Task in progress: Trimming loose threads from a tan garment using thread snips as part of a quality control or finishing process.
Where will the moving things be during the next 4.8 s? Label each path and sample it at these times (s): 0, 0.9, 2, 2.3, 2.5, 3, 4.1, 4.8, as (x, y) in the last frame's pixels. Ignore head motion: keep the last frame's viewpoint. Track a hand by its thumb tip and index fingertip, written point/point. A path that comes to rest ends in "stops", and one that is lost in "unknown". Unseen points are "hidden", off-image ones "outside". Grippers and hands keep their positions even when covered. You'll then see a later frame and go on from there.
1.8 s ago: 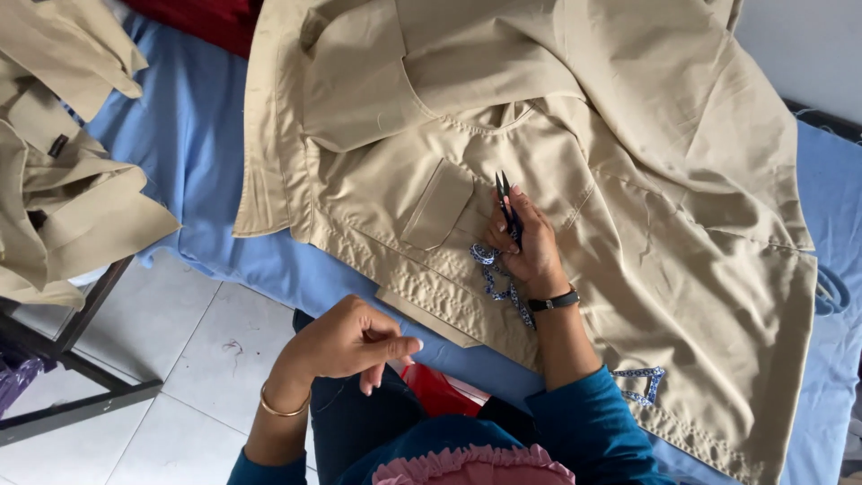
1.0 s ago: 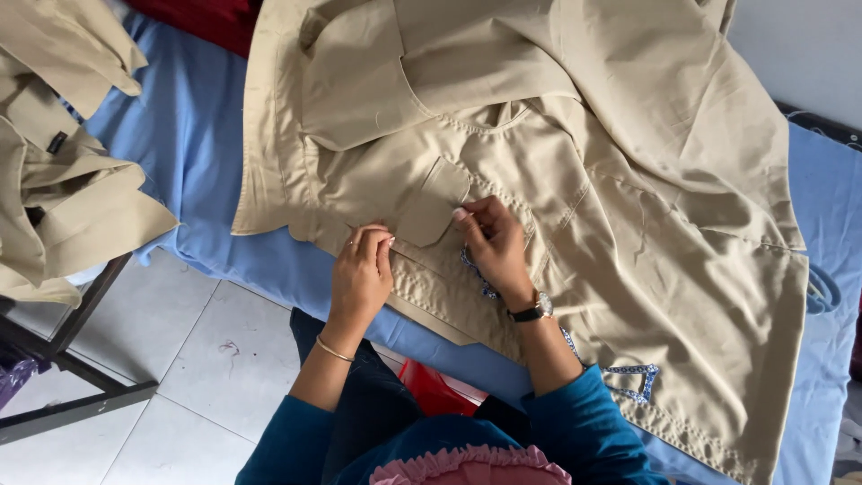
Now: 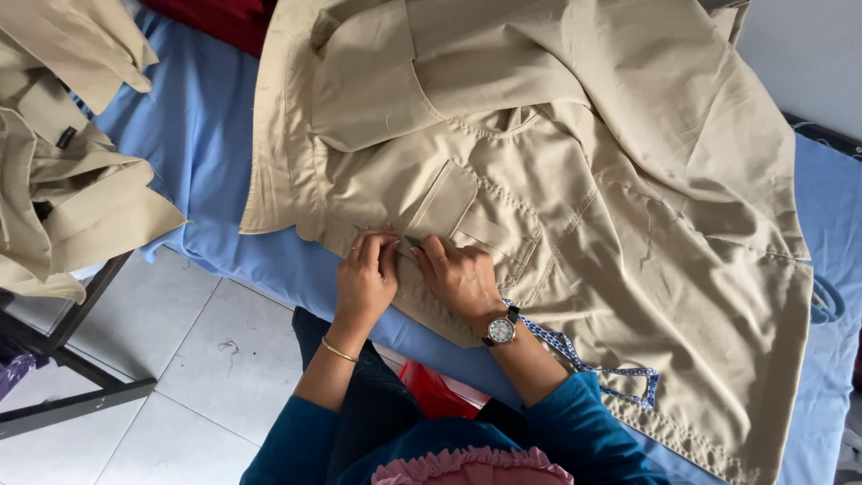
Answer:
black thread snips with blue patterned lanyard: (418, 245) (407, 249) (522, 203) (522, 205) (493, 208) (476, 192) (434, 243) (431, 242)
left hand: (397, 239)/(396, 244) (389, 235)/(387, 241) (445, 181)/(437, 169) (444, 184)/(440, 186) (447, 185)/(442, 186) (448, 188)/(440, 190) (371, 205)/(379, 213) (371, 207)/(376, 216)
right hand: (416, 251)/(426, 249) (402, 257)/(419, 250) (514, 187)/(515, 198) (510, 188)/(514, 197) (471, 212)/(496, 196) (461, 194)/(478, 185) (424, 255)/(441, 238) (420, 252)/(435, 240)

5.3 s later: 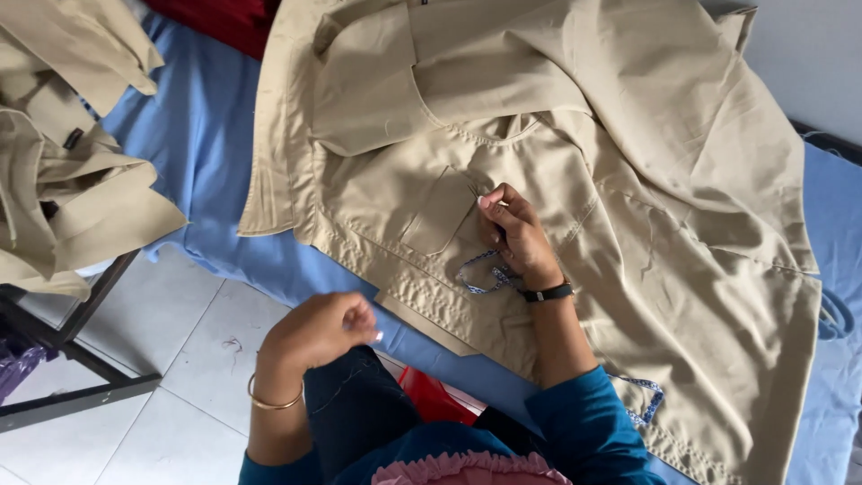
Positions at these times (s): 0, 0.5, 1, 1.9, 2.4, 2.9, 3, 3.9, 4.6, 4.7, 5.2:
black thread snips with blue patterned lanyard: (492, 209) (480, 209) (470, 210) (479, 211) (479, 210) (477, 211) (474, 209) (426, 246) (415, 256) stops
left hand: (376, 337)/(369, 331) (407, 231)/(400, 234) (353, 235)/(360, 261) (424, 407)/(408, 388) (403, 287)/(370, 323) (389, 255)/(388, 248) (389, 254)/(389, 252) (384, 240)/(381, 247) stops
right hand: (483, 199)/(485, 204) (471, 200)/(476, 203) (464, 208)/(472, 207) (474, 206)/(480, 206) (473, 201)/(479, 203) (470, 205)/(477, 205) (469, 205)/(475, 206) (411, 253)/(430, 239) (405, 264)/(421, 248) stops

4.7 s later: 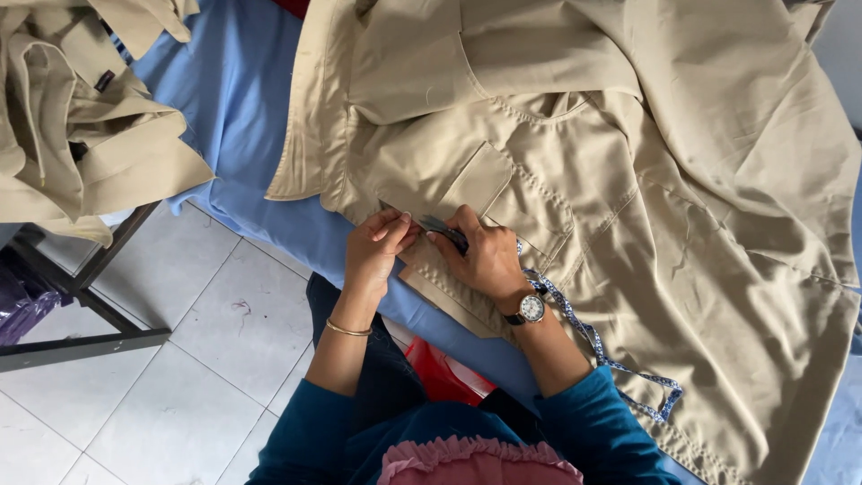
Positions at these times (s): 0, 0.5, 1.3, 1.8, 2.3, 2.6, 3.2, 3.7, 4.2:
black thread snips with blue patterned lanyard: (446, 232) (445, 231) (443, 231) (441, 231) (451, 234) (481, 208) (502, 210) (497, 214) (464, 219)
left hand: (412, 214)/(407, 214) (412, 214)/(408, 215) (410, 213)/(407, 213) (412, 213)/(408, 213) (410, 212)/(404, 213) (401, 212)/(393, 209) (392, 237)/(391, 248) (371, 200)/(378, 196) (392, 198)/(358, 198)
right hand: (433, 238)/(452, 225) (432, 237)/(451, 225) (432, 234)/(447, 227) (432, 238)/(446, 227) (441, 245)/(448, 233) (477, 205)/(484, 204) (497, 190)/(497, 193) (490, 194)/(492, 197) (451, 226)/(457, 208)

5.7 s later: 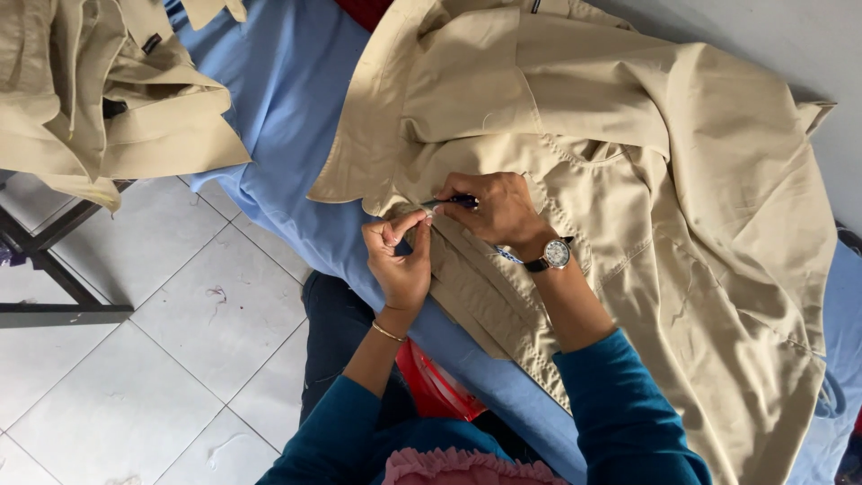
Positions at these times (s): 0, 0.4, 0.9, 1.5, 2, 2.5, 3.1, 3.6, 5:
black thread snips with blue patterned lanyard: (453, 202) (522, 204) (834, 444) (717, 385) (526, 242) (516, 243) (530, 241) (510, 243) (506, 246)
tan shirt with flap pocket: (586, 222) (587, 222) (596, 222) (596, 222) (596, 222) (596, 222) (603, 220) stops
left hand: (426, 217)/(399, 237) (422, 215)/(392, 229) (440, 213)/(433, 185) (486, 281)/(434, 299) (473, 263)/(459, 239) (461, 249)/(459, 238) (469, 227)/(437, 228) (482, 232)/(443, 216) (471, 234)/(442, 222)
right hand: (440, 207)/(443, 198) (523, 198)/(518, 192) outside/(817, 432) (736, 395)/(707, 375) (511, 242)/(522, 228) (503, 244)/(513, 229) (517, 239)/(526, 225) (496, 249)/(509, 232) (495, 251)/(502, 239)

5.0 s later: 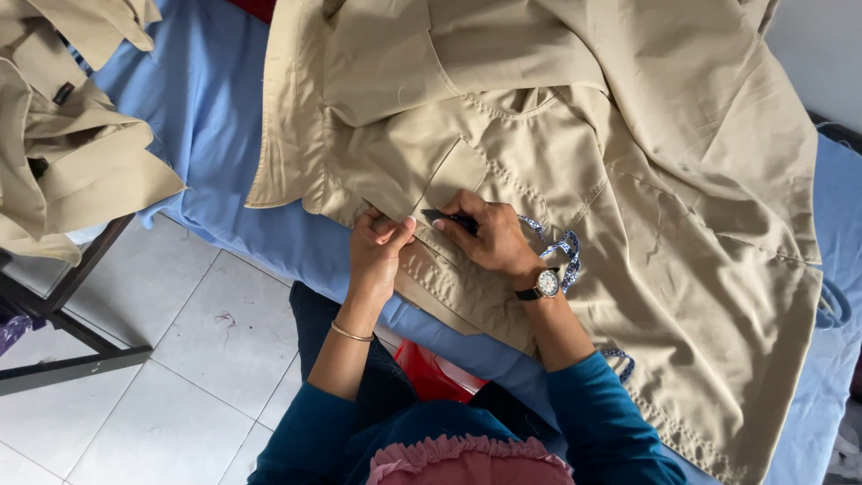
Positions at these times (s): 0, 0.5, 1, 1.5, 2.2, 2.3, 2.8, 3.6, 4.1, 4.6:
black thread snips with blue patterned lanyard: (451, 220) (468, 203) (454, 216) (450, 220) (450, 215) (450, 214) (476, 209) (527, 194) (539, 194) outside
left hand: (415, 215)/(389, 209) (415, 210)/(403, 205) (425, 215)/(411, 213) (425, 218)/(411, 216) (423, 219)/(408, 212) (422, 217)/(407, 209) (397, 210)/(366, 175) (333, 190)/(279, 173) (431, 239)/(429, 180) (480, 317)/(481, 265)
right hand: (440, 227)/(445, 214) (465, 203)/(467, 200) (442, 225)/(449, 208) (440, 229)/(444, 213) (441, 220)/(446, 210) (440, 218)/(443, 208) (462, 209)/(457, 185) (525, 180)/(513, 179) (542, 173)/(525, 167) outside

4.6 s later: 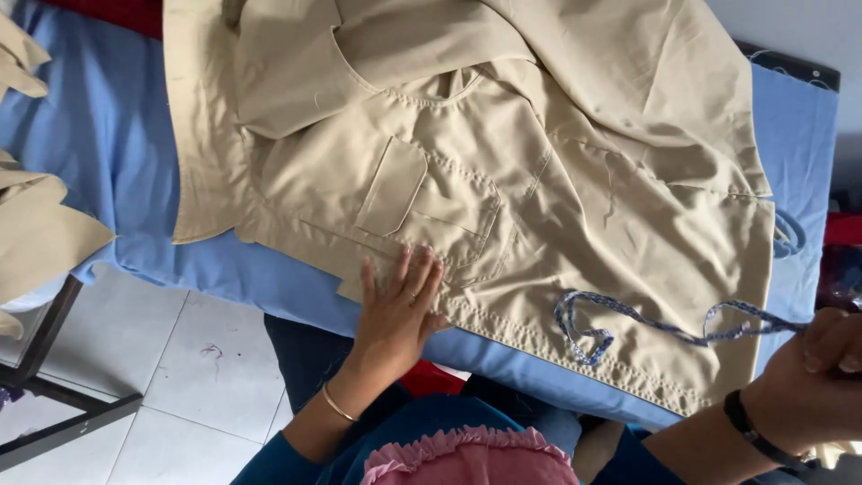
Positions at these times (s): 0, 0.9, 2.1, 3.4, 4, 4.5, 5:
black thread snips with blue patterned lanyard: (842, 337) (466, 296) (441, 280) (473, 289) (470, 286) stops
left hand: (449, 316)/(441, 263) (430, 319)/(426, 308) (411, 283)/(418, 289) (427, 296)/(424, 292) stops
right hand: outside/(858, 378) (466, 296)/(464, 286) (434, 287)/(447, 280) (463, 296)/(477, 286) (460, 292)/(475, 282) (460, 295)/(476, 289) (459, 295)/(473, 290)

